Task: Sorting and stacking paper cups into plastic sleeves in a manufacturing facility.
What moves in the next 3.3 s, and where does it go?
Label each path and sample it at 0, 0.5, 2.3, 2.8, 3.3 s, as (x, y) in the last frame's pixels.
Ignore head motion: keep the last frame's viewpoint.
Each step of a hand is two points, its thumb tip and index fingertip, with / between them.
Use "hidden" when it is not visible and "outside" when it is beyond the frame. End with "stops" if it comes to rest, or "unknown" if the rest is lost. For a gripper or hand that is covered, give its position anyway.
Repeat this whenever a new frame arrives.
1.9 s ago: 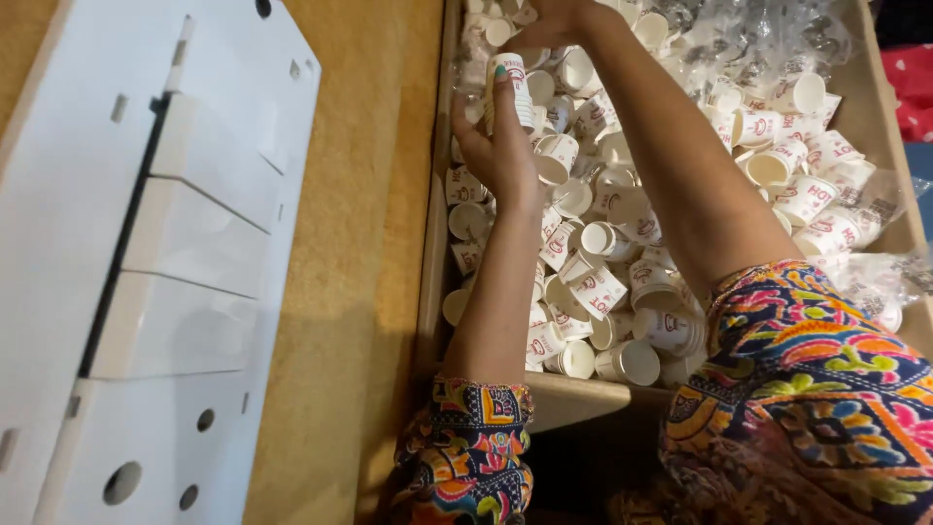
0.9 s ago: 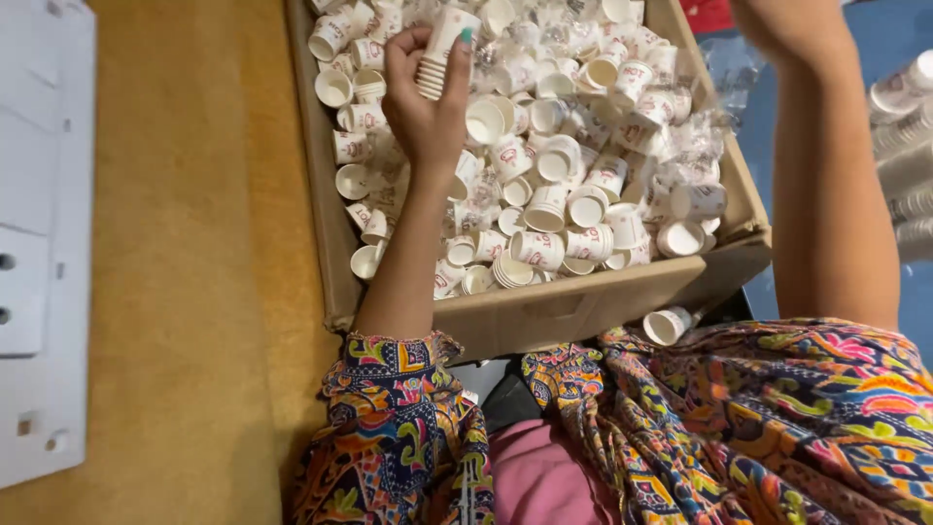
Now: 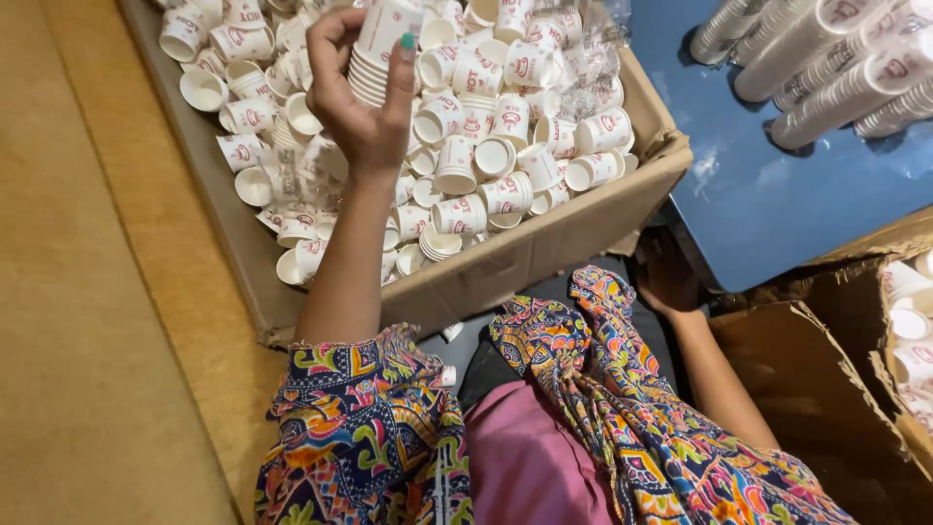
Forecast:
stack of white paper cups: (382, 51) (475, 71) hidden hidden hidden
white paper cup with red print: (612, 295) (642, 312) hidden hidden hidden
left hand: (401, 39)/(359, 13) (484, 69)/(475, 37) unknown
right hand: (635, 262)/(640, 236) (625, 316)/(640, 289) unknown

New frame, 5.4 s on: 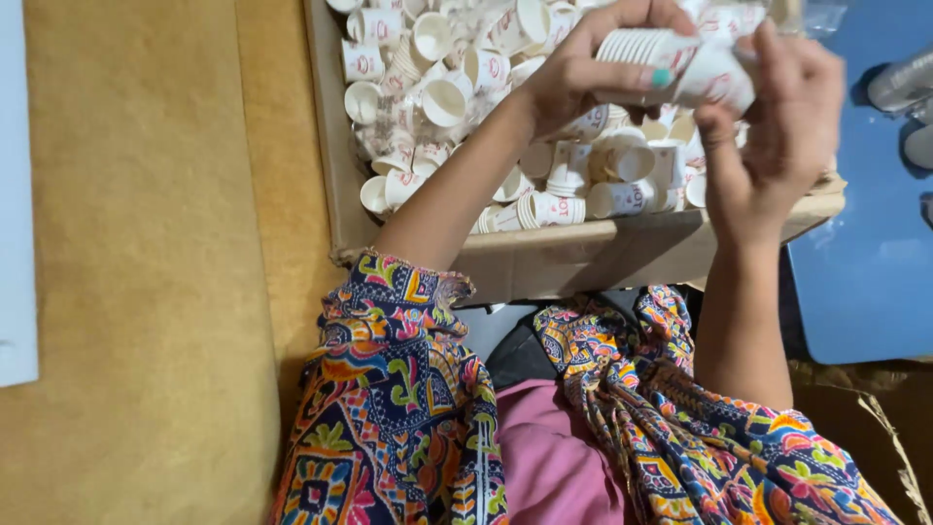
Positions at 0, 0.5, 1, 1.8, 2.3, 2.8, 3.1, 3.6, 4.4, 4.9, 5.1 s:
stack of white paper cups: (649, 61) (626, 83) (610, 97) (639, 21) (640, 39) (634, 56) (602, 12) (601, 2) (604, 8) (623, 42) (624, 67)
white paper cup with red print: hidden hidden hidden hidden hidden hidden hidden hidden (713, 74) outside outside
right hand: (715, 106)/(789, 31) (561, 295)/(565, 293) (493, 309)/(479, 295) (669, 15)/outside (686, 2)/outside (665, 13)/outside (661, 32)/outside (607, 122)/(614, 83) (679, 84)/(696, 44) outside outside

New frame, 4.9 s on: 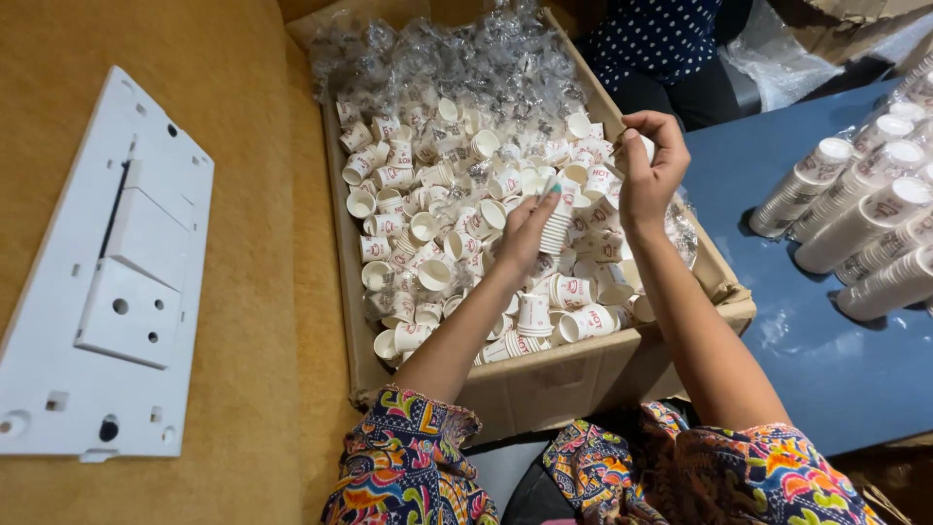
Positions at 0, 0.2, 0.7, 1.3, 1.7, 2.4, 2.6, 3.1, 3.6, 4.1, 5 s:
stack of white paper cups: (557, 216) (563, 230) (549, 226) (533, 203) (538, 207) (541, 208) (555, 219) (549, 212) (550, 215) (557, 222) (525, 196)
white paper cup with red print: (640, 149) (585, 172) hidden hidden hidden hidden hidden hidden hidden hidden hidden
white paper cup with red print: hidden hidden hidden hidden hidden hidden hidden (601, 184) (585, 167) (568, 193) hidden
left hand: (554, 194)/(563, 207) (567, 212)/(576, 220) (544, 194)/(561, 209) (518, 173)/(537, 187) (529, 182)/(542, 200) (535, 188)/(546, 198) (552, 199)/(560, 211) (543, 195)/(551, 194) (543, 196)/(551, 197) (557, 212)/(560, 199) (518, 180)/(531, 184)
right hand: (628, 132)/(626, 126) (587, 155)/(583, 150) (567, 175)/(557, 169) (593, 198)/(585, 179) (563, 209)/(557, 166) (580, 194)/(587, 176) (584, 190)/(596, 185) (596, 168)/(594, 160) (606, 160)/(590, 159) (582, 178)/(562, 192) (539, 254)/(540, 233)

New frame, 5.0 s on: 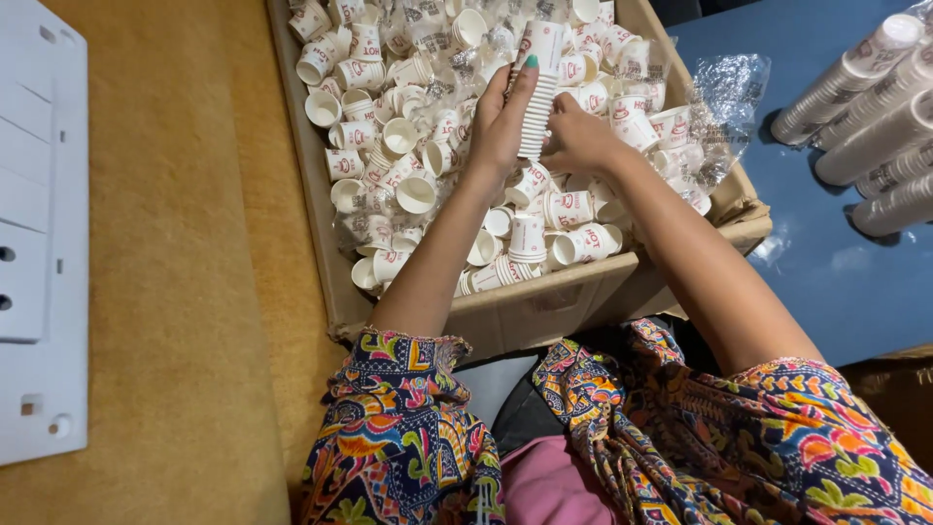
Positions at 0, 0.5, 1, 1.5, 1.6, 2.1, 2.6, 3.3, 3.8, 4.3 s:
stack of white paper cups: (535, 90) (541, 95) (557, 120) (544, 99) (548, 96) (586, 141) (555, 107) (539, 89) (562, 106) (569, 129)
white paper cup with red print: hidden hidden hidden (581, 114) (579, 120) (632, 43) (575, 52) hidden hidden hidden
white paper cup with red print: hidden hidden hidden hidden hidden hidden hidden hidden (652, 46) (631, 50)
left hand: (528, 68)/(543, 74) (534, 75)/(545, 83) (558, 92)/(560, 93) (542, 74)/(549, 70) (544, 72)/(550, 67) (595, 120)/(600, 105) (556, 82)/(557, 68) (534, 73)/(531, 51) (561, 87)/(567, 67) (572, 101)/(578, 82)
right hand: (546, 164)/(549, 137) (573, 64)/(595, 35) (599, 58)/(600, 28) (581, 114)/(590, 75) (583, 130)/(591, 96) (627, 49)/outside (621, 61)/outside (591, 171)/(600, 141) (627, 53)/(653, 25) (646, 44)/(647, 28)

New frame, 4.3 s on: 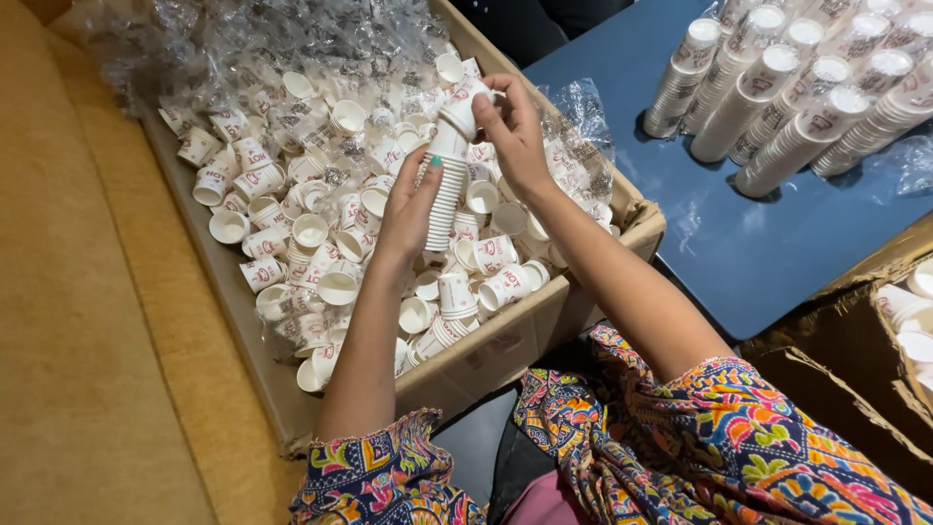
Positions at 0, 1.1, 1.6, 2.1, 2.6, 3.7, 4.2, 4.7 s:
stack of white paper cups: (445, 187) (454, 189) (456, 183) (432, 169) (461, 187) (421, 128) (527, 114) (775, 166)
left hand: (435, 165)/(439, 145) (450, 174)/(448, 151) (451, 171)/(445, 140) (421, 161)/(410, 132) (451, 181)/(451, 146) (423, 160)/(387, 120) (460, 196)/(444, 141) (449, 172)/(445, 146)
right hand: (475, 102)/(474, 87) (467, 134)/(467, 85) (484, 134)/(472, 65) (473, 197)/(483, 185) (480, 118)/(496, 115) (445, 210)/(430, 136) (507, 205)/(523, 129) (705, 212)/(761, 171)

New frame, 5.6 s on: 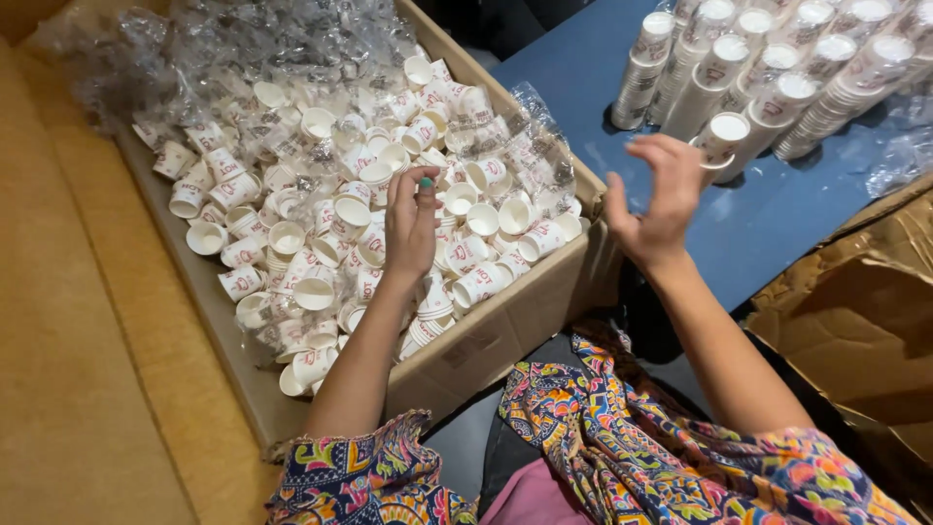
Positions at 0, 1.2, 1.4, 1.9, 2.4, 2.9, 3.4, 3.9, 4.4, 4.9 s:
stack of white paper cups: (707, 157) (707, 157) (707, 157) (707, 157) (707, 157) (707, 157) (730, 177) (725, 191) (714, 207) (725, 257)
clear plastic sleeve: (536, 134) (608, 192) (662, 171) (723, 116) (697, 124) (706, 113) (713, 161) (703, 178) (688, 202) (689, 251)
left hand: (426, 180)/(436, 172) (600, 152)/(598, 108) (648, 126)/(656, 117) (700, 109)/(704, 117) (704, 105)/(701, 96) (682, 131)/(671, 138) (662, 179)/(647, 191) (669, 183)/(654, 195) (679, 209)/(671, 204) (682, 181)/(713, 194)
right hand: (615, 178)/(634, 150) (659, 106)/(656, 104) (701, 101)/(704, 98) (770, 85)/(780, 100) (766, 96)/(769, 115) (742, 119)/(753, 136) (734, 195)/(729, 188) (721, 191)/(722, 188) (743, 184)/(716, 187) (791, 164)/(771, 174)

